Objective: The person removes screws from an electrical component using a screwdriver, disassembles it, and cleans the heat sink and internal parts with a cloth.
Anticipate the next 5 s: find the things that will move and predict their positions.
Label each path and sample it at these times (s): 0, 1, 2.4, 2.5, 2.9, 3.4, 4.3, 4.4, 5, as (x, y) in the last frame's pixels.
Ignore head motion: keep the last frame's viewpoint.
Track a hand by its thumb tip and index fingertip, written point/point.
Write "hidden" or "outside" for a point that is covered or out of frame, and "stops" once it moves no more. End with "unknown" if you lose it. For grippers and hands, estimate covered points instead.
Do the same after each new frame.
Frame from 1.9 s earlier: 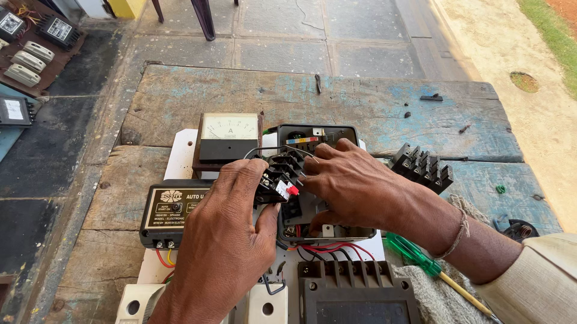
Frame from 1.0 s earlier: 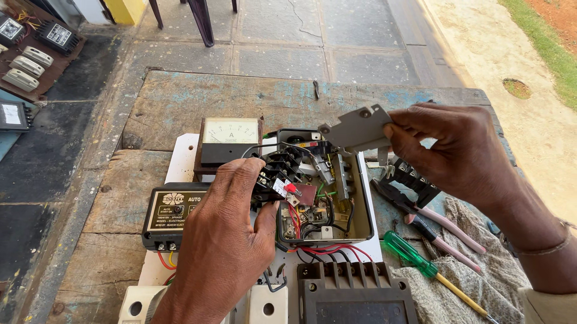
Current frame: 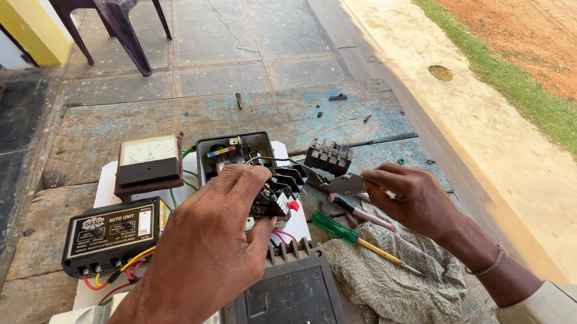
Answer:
black contactor block with red button: (278, 191) (361, 217) hidden hidden hidden hidden hidden (366, 252) (366, 252)
flat grey mounting plate: (347, 184) (399, 253) (411, 282) (411, 282) hidden hidden hidden hidden hidden
grey patterned cloth: (392, 270) (392, 270) (449, 298) (463, 306) (505, 298) outside (440, 264) (417, 257) (360, 262)
left hand: (269, 223)/(265, 178) (380, 255)/(369, 216) (390, 306)/(404, 243) (388, 303)/(403, 239) (397, 303)/(396, 225) (392, 287)/(392, 225) (428, 293)/(395, 238) (395, 276)/(367, 230) (266, 257)/(247, 219)
right hand: (367, 190)/(360, 179) (415, 272)/(414, 256) (432, 243)/(425, 247) (441, 246)/(426, 239) (481, 217)/(469, 221) outside/(570, 199) (374, 181)/(372, 152) (357, 195)/(362, 159) (248, 194)/(258, 168)

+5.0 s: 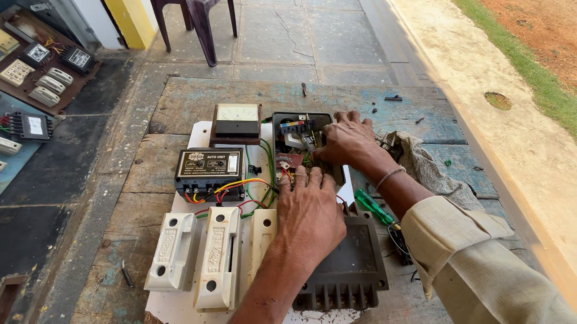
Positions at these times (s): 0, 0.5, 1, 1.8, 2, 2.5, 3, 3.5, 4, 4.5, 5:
black contactor block with red button: (399, 243) (399, 243) (399, 243) (416, 229) (414, 226) (404, 213) (406, 212) (388, 192) stops
flat grey mounting plate: hidden hidden (418, 200) (464, 260) (452, 247) (447, 238) (441, 229) stops
grey patterned cloth: (431, 176) (431, 176) (431, 176) (431, 176) (431, 176) (431, 176) (477, 176) outside (542, 272) (416, 218) (369, 228)
green-handled screwdriver: (383, 216) (383, 216) (383, 216) (383, 216) (383, 216) (383, 216) (383, 216) (383, 216) (383, 216) (383, 216) (429, 223)
left hand: (335, 204)/(322, 171) (321, 200)/(309, 170) (367, 219)/(361, 188) (428, 264)/(437, 220) (424, 250)/(435, 201) (402, 235)/(422, 183) (403, 228)/(417, 184) (402, 206)/(406, 169) (455, 236)/(461, 196) (370, 185)/(373, 185) (336, 174)/(329, 166)
right hand: (318, 159)/(327, 140) (328, 128)/(338, 125) (414, 173)/(418, 178) (463, 237)/(469, 245) (453, 221)/(454, 227) (431, 215)/(428, 210) (457, 188)/(459, 183) outside (481, 218)/(460, 213) (414, 235)/(422, 232) (445, 234)/(453, 238)

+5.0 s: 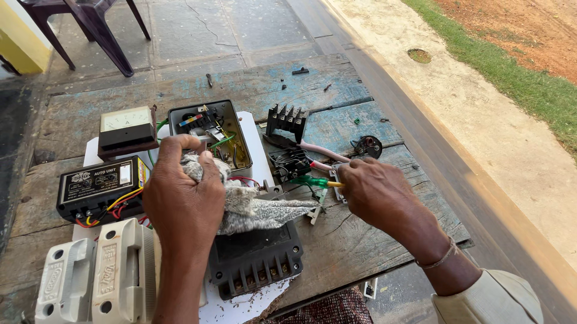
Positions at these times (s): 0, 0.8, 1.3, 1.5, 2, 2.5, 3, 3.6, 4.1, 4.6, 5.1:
grey patterned cloth: (243, 202) (60, 256) (118, 251) (134, 259) (73, 267) (139, 252) (112, 258) (113, 254) (100, 253) (88, 268) (134, 235)
green-handled screwdriver: (326, 183) (476, 159) (313, 248) (273, 280) (275, 272) (277, 275) outside outside (184, 316) hidden outside
left hand: (207, 158)/(199, 152) outside (220, 238)/(228, 233) (253, 264)/(261, 232) (184, 216)/(174, 207) (244, 259)/(259, 240) (209, 226)/(209, 216) (199, 222)/(169, 188) (202, 206)/(176, 186) (219, 216)/(183, 187) (183, 201)/(168, 173)
right hand: (344, 189)/(353, 191) (464, 162)/(468, 156) (391, 156)/(365, 172) (388, 156)/(346, 196) (362, 166)/(329, 202) (375, 169)/(337, 218) (340, 208)/(305, 163) (341, 161)/(318, 171) (315, 155)/(296, 193) (338, 160)/(313, 219) (350, 159)/(316, 188)

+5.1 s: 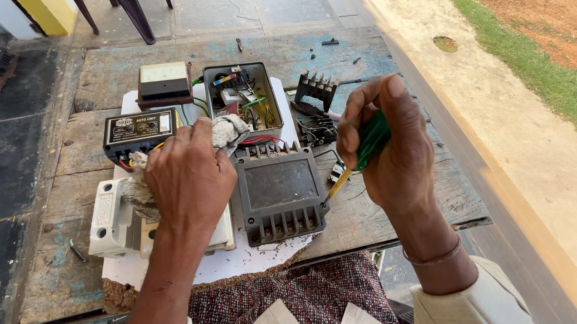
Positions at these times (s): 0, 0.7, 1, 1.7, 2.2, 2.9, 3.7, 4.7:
grey patterned cloth: (185, 162) (348, 185) (403, 142) (403, 142) (368, 162) (356, 189) (339, 174) (353, 219)
green-handled screwdriver: (358, 160) (369, 166) (360, 195) (330, 167) (309, 163) (308, 163) (302, 163) (342, 174)
left hand: (219, 148)/(207, 120) (367, 106)/(380, 112) (331, 211)/(354, 199) (339, 188)/(342, 178) (336, 188)/(334, 185) (331, 187)/(327, 188) (328, 187)/(325, 188) (344, 191)/(344, 187)
right hand: (397, 95)/(359, 125) (411, 102)/(371, 146) (395, 165)/(364, 197) (352, 162)/(344, 120) (395, 157)/(391, 151) (333, 198)/(328, 184) (326, 191)/(326, 174) (381, 93)/(343, 134)

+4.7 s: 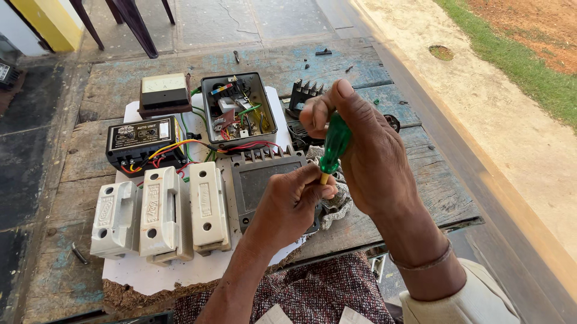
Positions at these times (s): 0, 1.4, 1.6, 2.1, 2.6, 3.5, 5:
green-handled screwdriver: (328, 167) (334, 174) (337, 173) (327, 169) (330, 162) (335, 166) (225, 188)
left hand: (333, 184)/(333, 181) (335, 184)/(336, 178) (336, 184)/(335, 176) (338, 188)/(335, 174) (329, 186)/(333, 173) (337, 179)/(331, 169) (246, 209)/(241, 204)
right hand: (356, 88)/(326, 127) (363, 85)/(322, 132) (376, 96)/(331, 121) (366, 98)/(314, 139) (370, 83)/(307, 130) (378, 71)/(324, 118) (208, 133)/(206, 164)

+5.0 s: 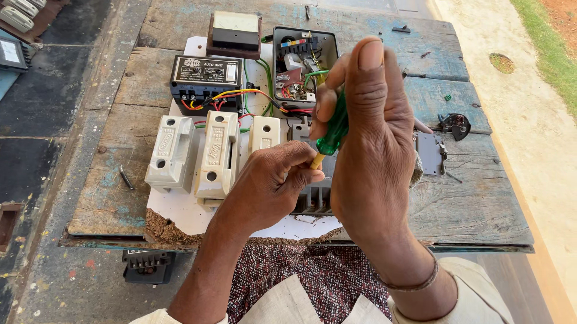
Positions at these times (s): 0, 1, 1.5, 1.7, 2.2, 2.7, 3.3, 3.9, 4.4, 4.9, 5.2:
green-handled screwdriver: (326, 147) (336, 150) (331, 146) (338, 144) (331, 153) (331, 154) (331, 155) (369, 149) (416, 120) (354, 78) (336, 75)
left hand: (323, 175)/(318, 168) (334, 170)/(338, 158) (332, 165)/(331, 156) (330, 170)/(335, 156) (337, 168)/(328, 163) (330, 170)/(322, 164) (338, 170)/(322, 168) (303, 188)/(308, 176) (301, 188)/(303, 184) (317, 113)/(320, 101) (310, 110)/(317, 98)
right hand: (380, 76)/(335, 114) (366, 58)/(321, 132) (383, 90)/(330, 119) (399, 41)/(335, 127) (400, 68)/(334, 118) (380, 75)/(330, 134) (408, 61)/(329, 104) (454, 54)/(403, 110) (559, 58)/(475, 101) outside/(387, 30) outside/(353, 34)

